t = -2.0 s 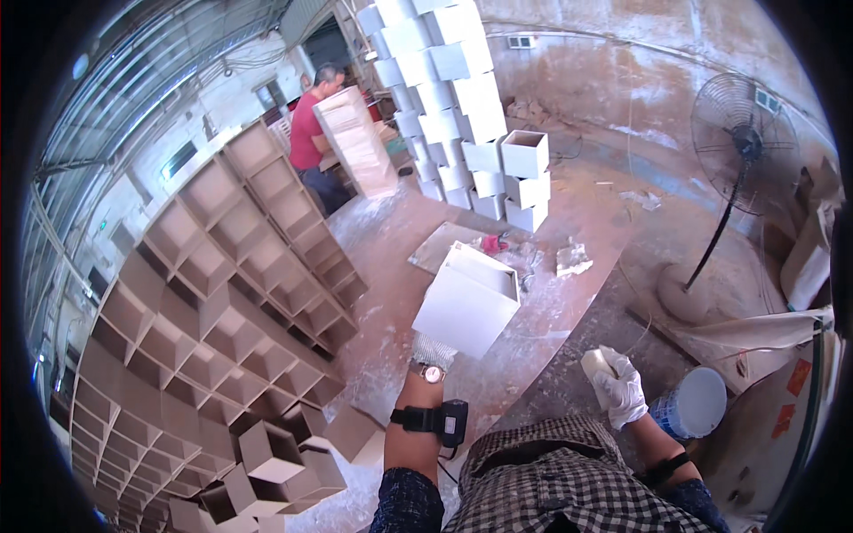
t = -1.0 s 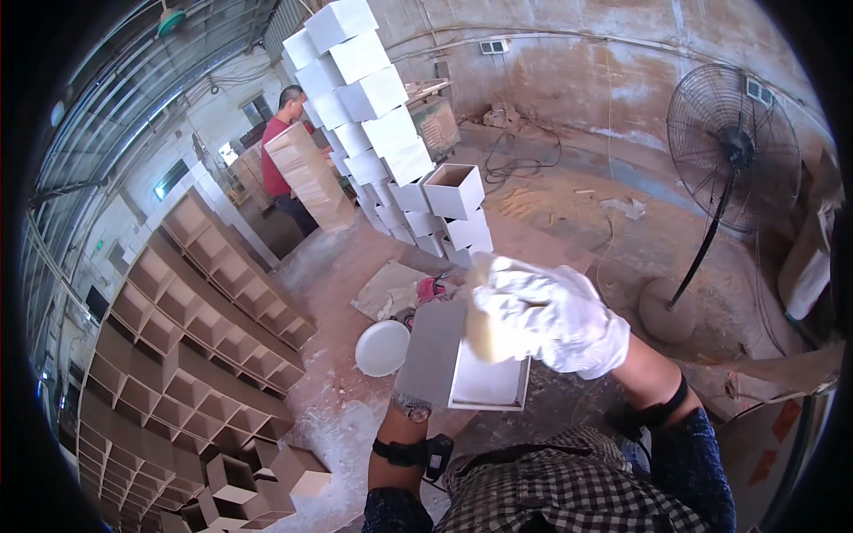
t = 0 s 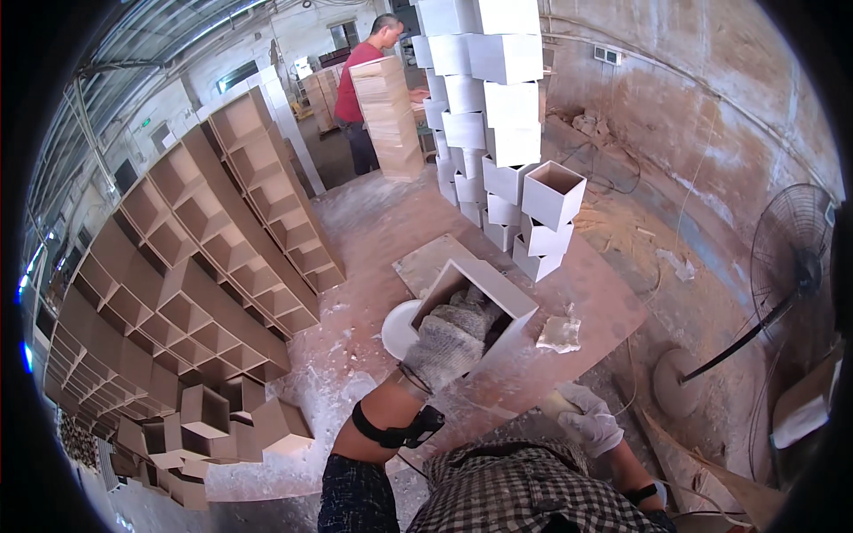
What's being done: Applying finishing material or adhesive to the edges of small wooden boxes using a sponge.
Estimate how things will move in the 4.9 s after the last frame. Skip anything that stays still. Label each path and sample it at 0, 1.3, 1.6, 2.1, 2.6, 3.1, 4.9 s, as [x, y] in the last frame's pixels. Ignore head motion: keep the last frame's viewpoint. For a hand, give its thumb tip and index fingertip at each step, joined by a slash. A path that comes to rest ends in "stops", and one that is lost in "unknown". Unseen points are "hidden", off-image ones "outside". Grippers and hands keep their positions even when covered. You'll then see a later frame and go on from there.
white painted wooden box: [476, 313] [491, 377] [516, 253] [563, 156] stops
yellow sponge sheet: [556, 405] [585, 357] [593, 342] [631, 334] [629, 342] [610, 342] [542, 322]
left hand: [481, 336]/[496, 300] [502, 406]/[491, 404] [520, 303]/[511, 298] [565, 174]/[552, 163] [562, 177]/[550, 164] [538, 241]/[536, 224] [286, 482]/[277, 471]
right hand: [564, 420]/[563, 390] [589, 370]/[579, 354] [596, 353]/[590, 335] [632, 345]/[632, 326] [628, 352]/[630, 334] [612, 351]/[608, 336] [548, 328]/[547, 312]

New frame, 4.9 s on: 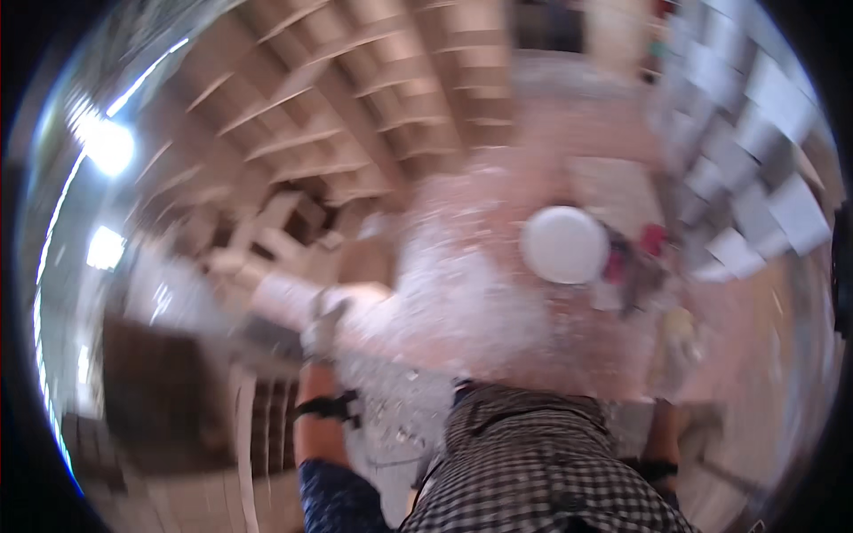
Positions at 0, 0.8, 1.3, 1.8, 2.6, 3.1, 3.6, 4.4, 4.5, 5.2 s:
yellow sponge sheet: [677, 329] [685, 285] stops
unpainted brown wooden box: [365, 270] [358, 285] [472, 341] [510, 329] [491, 312] [483, 315] [479, 319] [489, 330] [490, 329] [485, 334]
small cream sponge piece: [592, 209] [592, 209] [592, 209] [592, 209] [592, 209] [604, 215] [617, 222] [517, 319] stops
left hand: [334, 328]/[331, 312] [328, 293]/[339, 288] [415, 358]/[419, 338] [448, 335]/[453, 321] [466, 326]/[470, 322] [464, 335]/[468, 330] [442, 335]/[453, 323] [458, 338]/[478, 327] [459, 337]/[478, 328] [452, 322]/[473, 314]
right hand: [678, 340]/[686, 321] [677, 300]/[700, 281] [664, 345]/[689, 325] [674, 344]/[687, 327] [616, 234]/[621, 208] [602, 224]/[597, 192] [630, 212]/[630, 203] [515, 338]/[520, 310] [511, 329]/[517, 307] [513, 323]/[517, 317]

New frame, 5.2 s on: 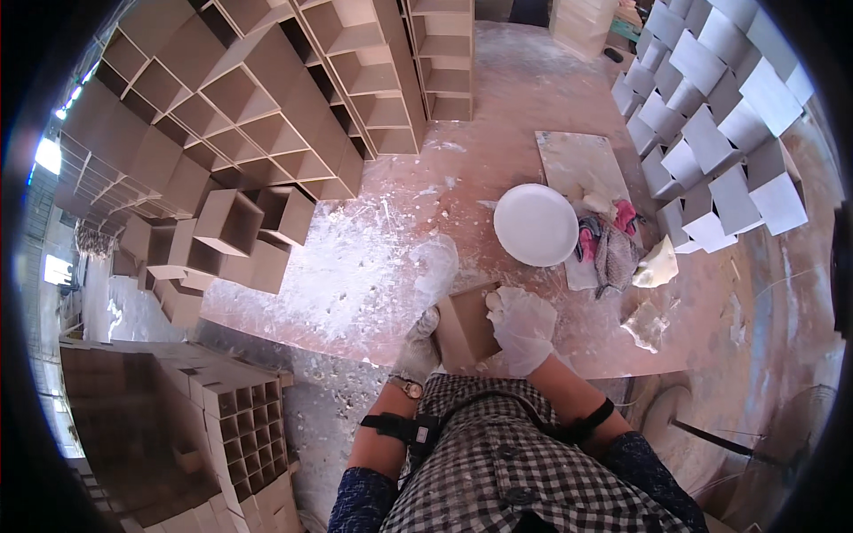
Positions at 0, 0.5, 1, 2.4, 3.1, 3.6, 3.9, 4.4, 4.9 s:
unpainted brown wooden box: [469, 326] [469, 329] [466, 328] [468, 327] [466, 330] [474, 322] [462, 304] [448, 272] [457, 280]
small cream sponge piece: [496, 302] [466, 319] [484, 292] [478, 304] [462, 312] [505, 325] [493, 284] [463, 245] [488, 263]
left hand: [428, 312]/[447, 301] [429, 311]/[453, 302] [430, 308]/[453, 299] [434, 302]/[453, 298] [429, 302]/[451, 298] [434, 294]/[452, 289] [431, 278]/[449, 271] [422, 244]/[445, 245] [429, 249]/[448, 245]
right hand: [494, 309]/[497, 303] [473, 326]/[464, 319] [481, 301]/[486, 297] [486, 310]/[483, 298] [471, 321]/[463, 306] [505, 331]/[502, 333] [484, 284]/[480, 280] [460, 248]/[464, 252] [483, 265]/[487, 266]

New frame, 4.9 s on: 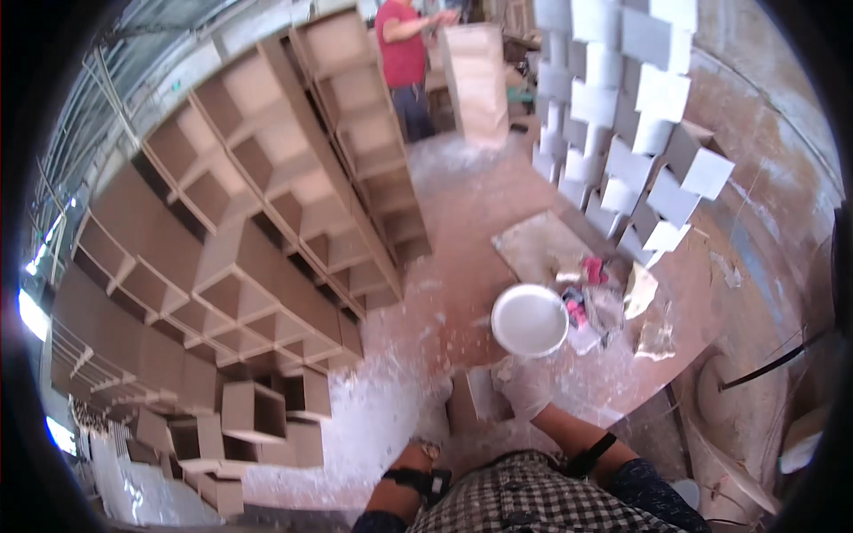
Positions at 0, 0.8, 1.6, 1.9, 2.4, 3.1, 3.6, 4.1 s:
left hand: [446, 382]/[458, 372] [448, 373]/[458, 365] [437, 371]/[449, 364] [439, 370]/[447, 363] [444, 371]/[453, 363] [442, 374]/[453, 365] [446, 379]/[457, 370] [429, 374]/[443, 367]
right hand: [498, 375]/[500, 374] [478, 415]/[477, 404] [474, 420]/[474, 408] [472, 419]/[473, 404] [474, 417]/[473, 405] [480, 413]/[475, 408] [479, 423]/[477, 412] [476, 423]/[470, 410]

